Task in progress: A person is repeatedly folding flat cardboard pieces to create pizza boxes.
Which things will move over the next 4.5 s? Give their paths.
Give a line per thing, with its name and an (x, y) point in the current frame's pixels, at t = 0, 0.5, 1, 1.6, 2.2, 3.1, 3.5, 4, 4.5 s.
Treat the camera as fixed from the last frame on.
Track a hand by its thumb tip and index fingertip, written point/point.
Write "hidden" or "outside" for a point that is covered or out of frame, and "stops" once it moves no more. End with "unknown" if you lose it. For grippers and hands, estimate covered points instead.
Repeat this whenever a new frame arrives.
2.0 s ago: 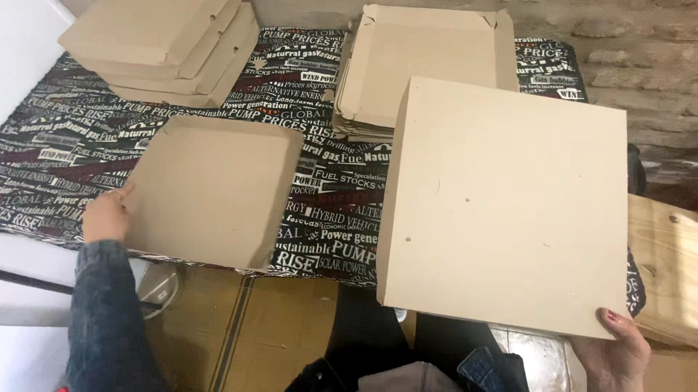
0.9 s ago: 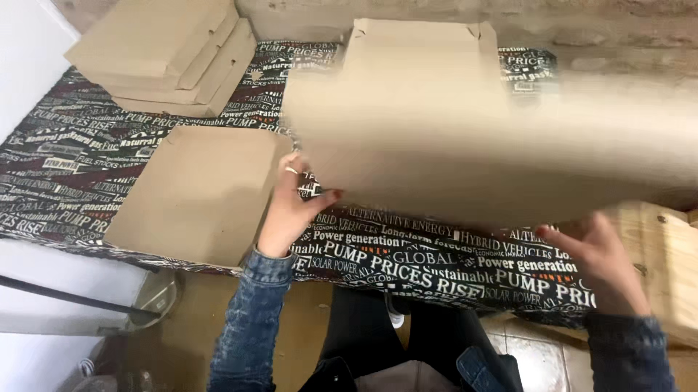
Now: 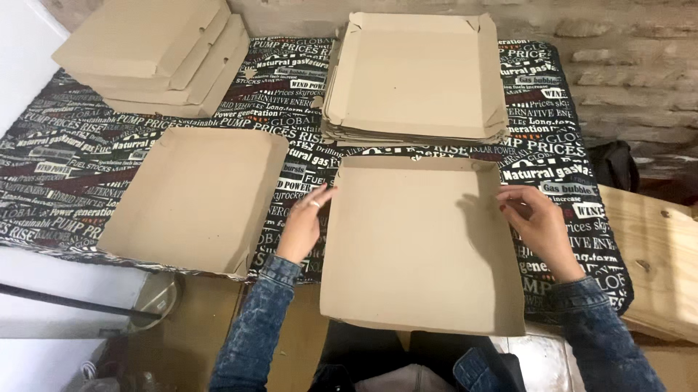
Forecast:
cardboard pizza box lid: (420, 245) (421, 243) (415, 249) (421, 245) (425, 239) (428, 254) (427, 256) (428, 253) (437, 243)
left hand: (315, 215)/(338, 188) (340, 174)/(341, 165) (338, 177)/(343, 173) (338, 176)/(342, 166) (470, 161)/(479, 151) (470, 176)/(480, 175) (473, 174)/(482, 170) (488, 183)/(490, 175) (465, 196)/(469, 170)
right hand: (504, 209)/(499, 195) (383, 158)/(372, 156) (340, 159)/(336, 157) (365, 160)/(360, 153) (496, 152)/(499, 150) (500, 165)/(503, 161) (503, 164)/(507, 163) (508, 179)/(509, 171) (516, 234)/(533, 193)

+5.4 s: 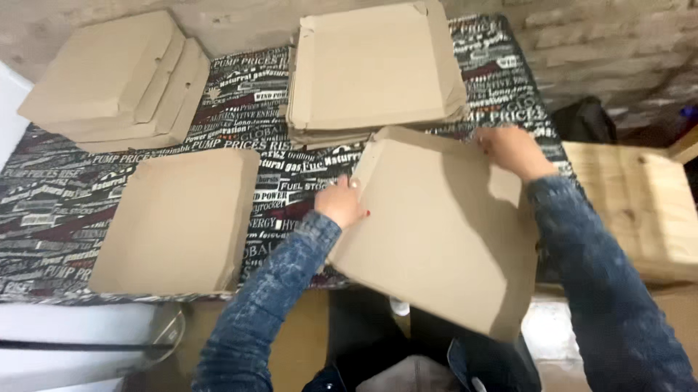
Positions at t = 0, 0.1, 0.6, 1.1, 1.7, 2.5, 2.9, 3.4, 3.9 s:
cardboard pizza box lid: (436, 229) (439, 231) (394, 247) (395, 250) (395, 252) (393, 249) (388, 247) (400, 242) (386, 250)
left hand: (365, 212)/(352, 189) (368, 221)/(356, 196) (383, 215)/(372, 199) (424, 160)/(430, 152) (425, 164)/(429, 164) (421, 163)/(428, 152) (413, 162)/(416, 150) (328, 174)/(327, 162) (427, 160)/(428, 142)
right hand: (488, 148)/(477, 142) (493, 152)/(480, 146) (395, 152)/(385, 148) (442, 148)/(439, 144) (442, 151)/(440, 149) (464, 153)/(466, 147) (477, 249)/(495, 244) (463, 153)/(461, 149) (457, 142)/(455, 140)

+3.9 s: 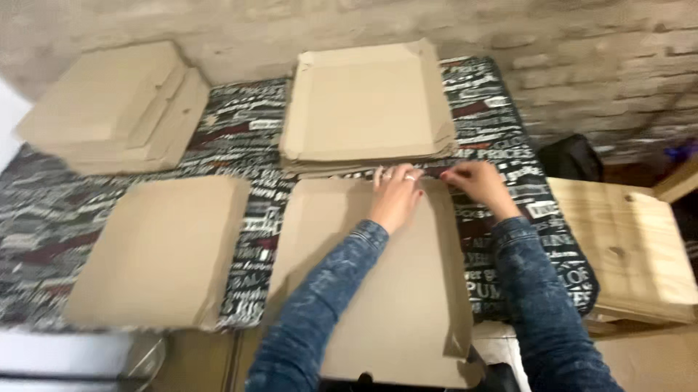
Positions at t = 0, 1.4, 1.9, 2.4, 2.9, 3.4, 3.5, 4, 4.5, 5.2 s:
cardboard pizza box lid: (373, 281) (374, 277) (379, 264) (380, 267) (373, 270) (375, 274) (376, 274) (377, 216) (364, 106) (365, 108)
left hand: (416, 192)/(417, 174) (430, 210)/(435, 181) (332, 253)/(329, 224) (315, 272)/(303, 238) (284, 352)/(270, 339) (297, 356)/(301, 343) (295, 349)/(306, 340) (287, 310)/(279, 306) (306, 147)/(267, 134) (326, 159)/(320, 139)
right hand: (444, 175)/(443, 173) (437, 217)/(444, 190) (425, 275)/(433, 230) (430, 287)/(432, 252) (472, 338)/(479, 343) (470, 341)/(468, 316) (470, 339)/(467, 316) (479, 288)/(487, 270) (431, 127)/(452, 109) (393, 155)/(398, 136)

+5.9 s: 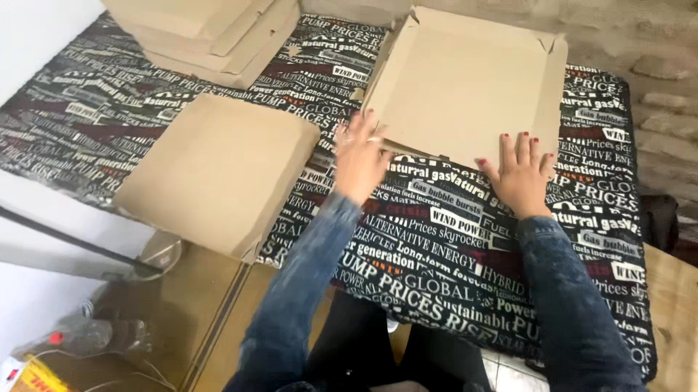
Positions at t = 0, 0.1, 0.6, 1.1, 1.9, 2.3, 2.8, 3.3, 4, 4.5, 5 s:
cardboard pizza box base tray: (220, 174) (220, 174) (274, 200) (401, 261) (408, 267) (411, 267) (424, 275) (418, 275) (416, 268) (403, 274) (447, 271)
left hand: (388, 153)/(383, 127) (350, 174)/(338, 138) (341, 258)/(336, 252) (458, 199)/(463, 186) (469, 193)/(477, 188) (457, 194)/(471, 172) (363, 184)/(356, 164) (357, 184)/(356, 181) (353, 181)/(350, 173) (345, 149)/(341, 150) (358, 176)/(354, 160)
right hand: (480, 161)/(504, 133) (481, 161)/(504, 133) (403, 193)/(420, 162) (489, 194)/(485, 182) (510, 198)/(515, 190) (513, 206)/(519, 194) (483, 191)/(489, 172) (356, 165)/(352, 165) (370, 161)/(376, 153) (391, 159)/(407, 161) (526, 196)/(546, 198)

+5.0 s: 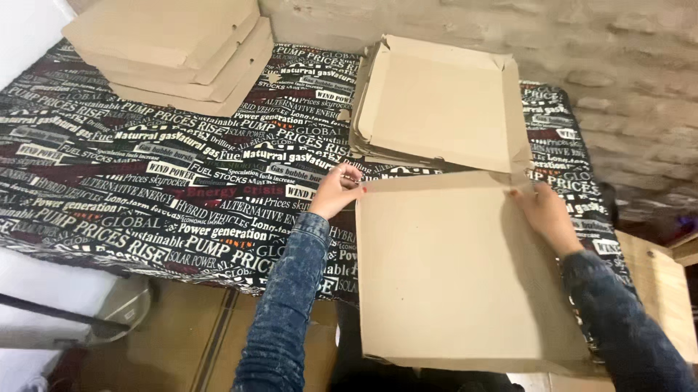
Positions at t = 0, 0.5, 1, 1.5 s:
cardboard pizza box base tray: (464, 270) (451, 281) (444, 284) (440, 287)
left hand: (365, 191)/(358, 177) (367, 198)/(359, 192) (366, 207)/(364, 202) (354, 201)/(347, 185)
right hand: (517, 193)/(531, 193) (414, 178)/(408, 178) (361, 188)/(358, 187) (374, 187)/(375, 178)

